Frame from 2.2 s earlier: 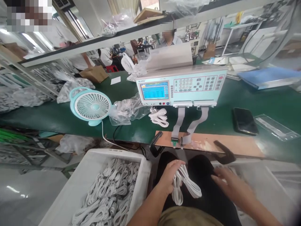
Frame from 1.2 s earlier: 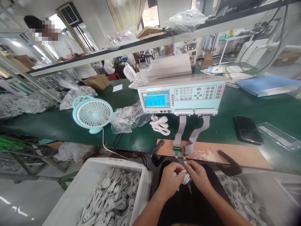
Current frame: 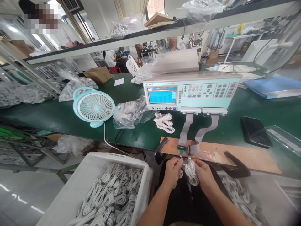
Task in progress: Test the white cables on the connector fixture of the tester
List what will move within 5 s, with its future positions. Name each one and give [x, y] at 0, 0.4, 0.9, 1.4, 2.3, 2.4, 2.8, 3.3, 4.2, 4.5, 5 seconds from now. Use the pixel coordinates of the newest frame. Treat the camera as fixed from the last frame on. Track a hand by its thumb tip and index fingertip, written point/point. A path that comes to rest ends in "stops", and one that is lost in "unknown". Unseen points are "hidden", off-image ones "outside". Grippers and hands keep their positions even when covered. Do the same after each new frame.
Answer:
coiled white cable: [180, 175] [180, 173] [179, 177] [179, 176] hidden hidden hidden [190, 200] [191, 177] [190, 175] [190, 174]
left hand: [182, 159]/[182, 169] [182, 159]/[183, 168] [182, 158]/[184, 166] [183, 159]/[186, 165] [182, 159]/[183, 167] [182, 159]/[183, 167] [183, 158]/[183, 165] [188, 166]/[195, 179] [193, 171]/[192, 171] [185, 167]/[187, 167] [186, 164]/[186, 165]
right hand: [189, 161]/[188, 162] [189, 161]/[188, 162] [188, 162]/[187, 162] [188, 161]/[187, 161] [188, 163]/[187, 162] [188, 163]/[187, 163] [189, 162]/[189, 164] [233, 188]/[237, 193] [195, 168]/[194, 171] [192, 165]/[192, 168] [192, 165]/[192, 169]

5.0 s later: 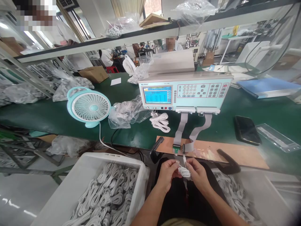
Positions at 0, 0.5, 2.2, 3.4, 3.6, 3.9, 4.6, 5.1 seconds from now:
coiled white cable: hidden hidden [97, 187] [197, 191] [198, 195] [185, 190] [187, 191] [192, 195]
coiled white cable: hidden hidden [89, 202] [188, 203] [181, 205] [177, 209] [164, 205] [179, 207]
left hand: [180, 162]/[180, 164] [176, 159]/[178, 167] [89, 182]/[93, 177] [190, 174]/[190, 174] [190, 181]/[187, 185] [186, 183]/[182, 188] [171, 181]/[171, 182] [192, 198]/[194, 187]
right hand: [186, 163]/[186, 166] [184, 160]/[185, 164] [181, 161]/[181, 159] [200, 188]/[197, 189] [198, 184]/[199, 191] [191, 190]/[188, 193] [189, 192]/[188, 190] [196, 188]/[192, 197]

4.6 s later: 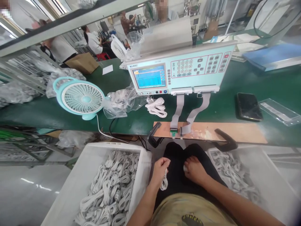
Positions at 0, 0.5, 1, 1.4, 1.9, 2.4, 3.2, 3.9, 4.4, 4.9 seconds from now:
coiled white cable: [186, 168] [188, 171] [189, 182] [186, 159] [179, 151] [181, 151] [180, 151] [180, 148] hidden hidden
coiled white cable: [164, 181] [176, 181] [174, 175] [172, 170] [170, 165] [171, 163] [174, 160] hidden hidden [188, 173]
left hand: [169, 161]/[170, 162] [188, 174]/[190, 164] [187, 176]/[193, 168] [182, 157]/[187, 153] [177, 144]/[179, 147] [175, 143]/[175, 151] [173, 142]/[176, 145] [175, 137]/[175, 144] unknown
right hand: [188, 168]/[187, 167] [193, 165]/[189, 173] [189, 174]/[187, 178] [186, 149]/[187, 153] [181, 142]/[179, 145] stops

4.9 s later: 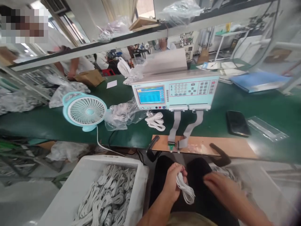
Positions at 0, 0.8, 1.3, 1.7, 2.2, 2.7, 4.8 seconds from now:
coiled white cable: [185, 188] [177, 184] [179, 183] [178, 174] [177, 165] [175, 165] hidden
left hand: [182, 165]/[181, 170] [178, 171]/[177, 177] [179, 170]/[175, 174] [173, 160]/[174, 166] [174, 157]/[175, 161] [172, 158]/[173, 164] [108, 201]/[110, 193]

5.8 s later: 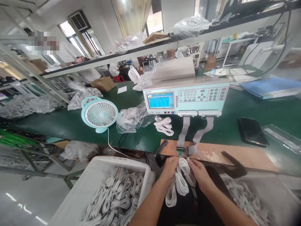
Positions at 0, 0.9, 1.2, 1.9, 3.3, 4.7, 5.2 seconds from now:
coiled white cable: [181, 183] [202, 200] [196, 186] [187, 175] [190, 175] [188, 171] hidden
coiled white cable: [171, 193] hidden hidden [178, 199] [172, 191] hidden hidden
left hand: [181, 157]/[183, 164] [195, 177]/[197, 178] [193, 176]/[193, 170] [184, 165]/[181, 166] [183, 161]/[185, 170] unknown
right hand: [187, 159]/[188, 165] [198, 184]/[196, 188] [194, 176]/[194, 180] [188, 163]/[188, 168] [187, 161]/[188, 166] [187, 163]/[187, 164] unknown

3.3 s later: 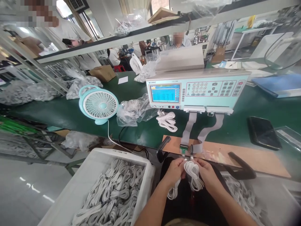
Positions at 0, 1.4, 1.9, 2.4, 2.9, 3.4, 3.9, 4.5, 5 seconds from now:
coiled white cable: [174, 190] hidden hidden [196, 208] [214, 192] [217, 193] [197, 205] [193, 173] [194, 175]

